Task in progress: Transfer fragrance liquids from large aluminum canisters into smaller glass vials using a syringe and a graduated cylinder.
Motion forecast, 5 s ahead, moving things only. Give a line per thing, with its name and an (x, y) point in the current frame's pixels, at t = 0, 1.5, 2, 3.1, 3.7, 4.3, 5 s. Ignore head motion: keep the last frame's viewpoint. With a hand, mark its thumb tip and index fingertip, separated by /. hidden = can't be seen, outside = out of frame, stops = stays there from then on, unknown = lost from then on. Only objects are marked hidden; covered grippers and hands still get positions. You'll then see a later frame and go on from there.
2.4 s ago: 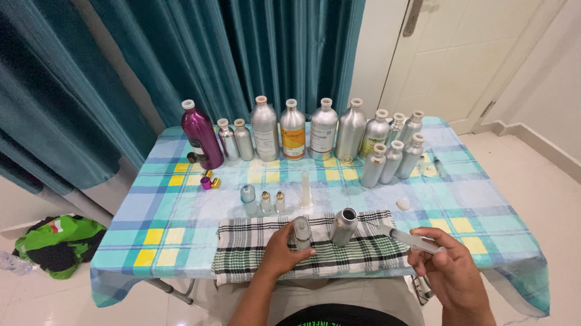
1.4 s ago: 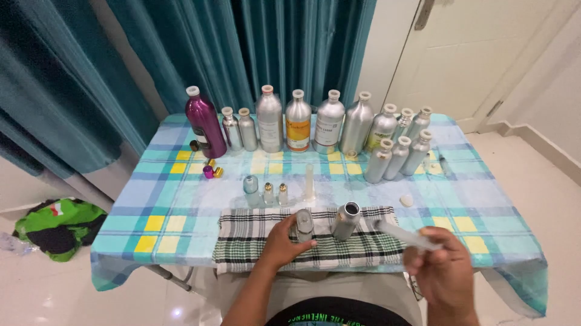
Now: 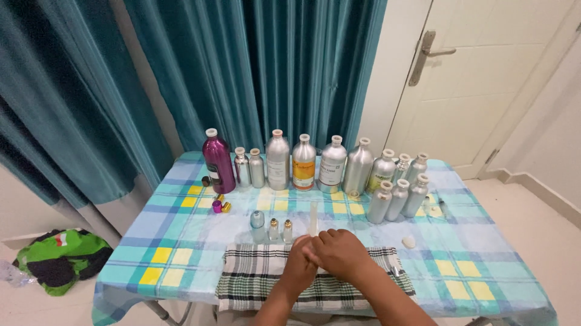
clear plastic syringe with needle: hidden (317, 251) (322, 252) (416, 268) (417, 264) (412, 263) (407, 263)
left hand: (318, 250)/(323, 264) (319, 259)/(322, 248) (319, 258)/(327, 248) (320, 281)/(300, 243) stops
right hand: (305, 252)/(321, 249) (312, 253)/(330, 255) (328, 241)/(311, 244) (467, 281)/(408, 256) (462, 271)/(413, 255) (443, 268)/(415, 256) (432, 265)/(418, 255)

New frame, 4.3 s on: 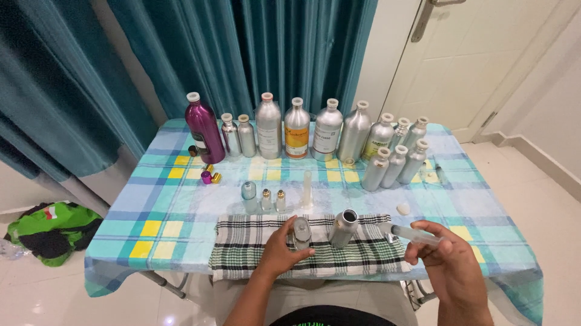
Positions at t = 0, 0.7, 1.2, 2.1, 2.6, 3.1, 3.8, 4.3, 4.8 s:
clear plastic syringe with needle: (409, 234) (404, 233) (350, 235) (304, 222) (306, 221) (310, 222) (311, 229) (319, 230) (319, 234)
left hand: (314, 251)/(296, 216) (314, 251)/(296, 217) (312, 245)/(302, 221) (311, 224)/(316, 214) (313, 223)/(315, 218) (314, 225)/(314, 222) (316, 232)/(314, 226) (318, 233)/(314, 226) (320, 243)/(306, 216)
right hand: (443, 239)/(413, 226) (429, 235)/(415, 224) (367, 235)/(356, 226) (301, 227)/(309, 215) (300, 224)/(310, 218) (303, 225)/(321, 227) (310, 229)/(329, 234) (335, 228)/(314, 212) (335, 234)/(314, 225)

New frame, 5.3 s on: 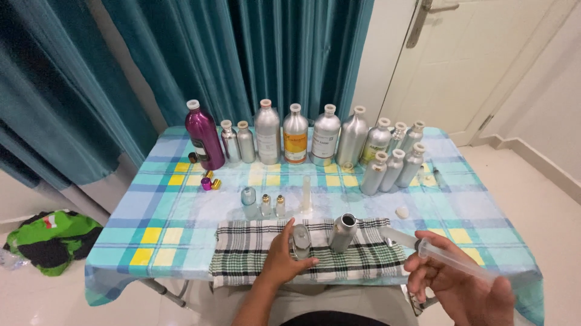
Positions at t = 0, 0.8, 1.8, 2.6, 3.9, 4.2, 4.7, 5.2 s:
clear plastic syringe with needle: (430, 250) (416, 241) (407, 240) (403, 238) (302, 222) (302, 222) (307, 222) (312, 226)
left hand: (317, 260)/(294, 218) (315, 259)/(296, 222) (316, 259)/(296, 222) (315, 257)/(296, 222) (307, 223)/(314, 213) (311, 226)/(318, 219) (313, 232)/(320, 219) (313, 234)/(317, 222)
right hand: (502, 276)/(418, 235) (465, 251)/(409, 230) (440, 246)/(413, 234) (429, 247)/(411, 235) (298, 227)/(308, 219) (299, 228)/(312, 226) (303, 227)/(317, 227) (308, 229)/(323, 232)

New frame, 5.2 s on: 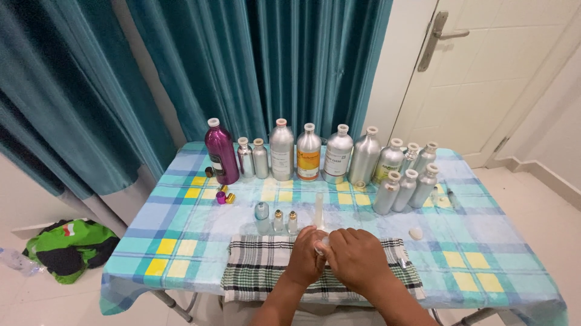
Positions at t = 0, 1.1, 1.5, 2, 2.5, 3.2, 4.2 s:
clear plastic syringe with needle: (324, 243) (453, 263) (448, 270) (439, 267) (440, 264) (436, 276) (419, 268)
left hand: (325, 251)/(329, 239) (316, 268)/(299, 239) stops
right hand: (320, 245)/(335, 249) (526, 283)/(501, 274) (516, 288)/(494, 282) (500, 284)/(479, 271) (506, 284)/(477, 267) (494, 302)/(451, 256) (457, 281)/(452, 280)

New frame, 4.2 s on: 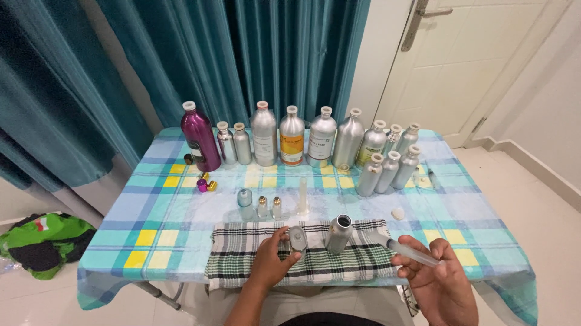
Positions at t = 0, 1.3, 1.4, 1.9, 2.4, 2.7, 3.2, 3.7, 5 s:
clear plastic syringe with needle: (402, 249) (392, 255) (371, 255) (340, 247) (327, 241) (305, 237) (299, 230) (300, 227) (310, 227)
left hand: (299, 252)/(287, 227) (300, 253)/(287, 227) (300, 253)/(287, 228) (301, 253)/(288, 227) (301, 253)/(289, 228) (306, 244)/(293, 218) (305, 226)/(314, 234) (308, 225)/(315, 231) (310, 229)/(311, 234)
right hand: (439, 260)/(434, 258) (416, 269)/(427, 263) (391, 268)/(402, 259) (352, 250)/(363, 246) (331, 247)/(339, 240) (303, 240)/(297, 231) (293, 231)/(294, 227) (298, 227)/(297, 223) (303, 228)/(309, 217)

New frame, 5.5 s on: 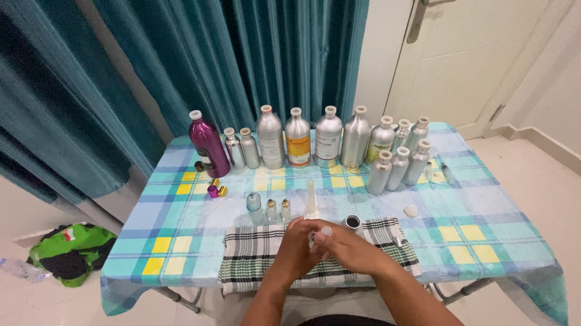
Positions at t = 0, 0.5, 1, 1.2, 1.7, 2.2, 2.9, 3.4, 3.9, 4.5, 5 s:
clear plastic syringe with needle: (320, 235) (376, 249) (434, 253) (434, 254) (430, 252) (425, 250) (418, 246) (413, 245) (413, 241) (348, 246) (313, 237)
left hand: (321, 243)/(324, 232) (318, 260)/(299, 226) (317, 263)/(301, 233) (317, 262)/(299, 233) (317, 261)/(301, 234) (317, 260)/(300, 235) (317, 261)/(301, 235) (318, 261)/(302, 235) (317, 261)/(299, 234) (316, 262)/(303, 234) (317, 259)/(301, 226)
right hand: (315, 233)/(299, 228) (411, 246)/(368, 228) (503, 262)/(435, 231) (504, 264)/(435, 231) (493, 264)/(436, 231) (474, 256)/(438, 236) (455, 253)/(442, 240) (445, 247)/(440, 241) (445, 244)/(444, 242) (365, 243)/(367, 242) (311, 241)/(306, 231)

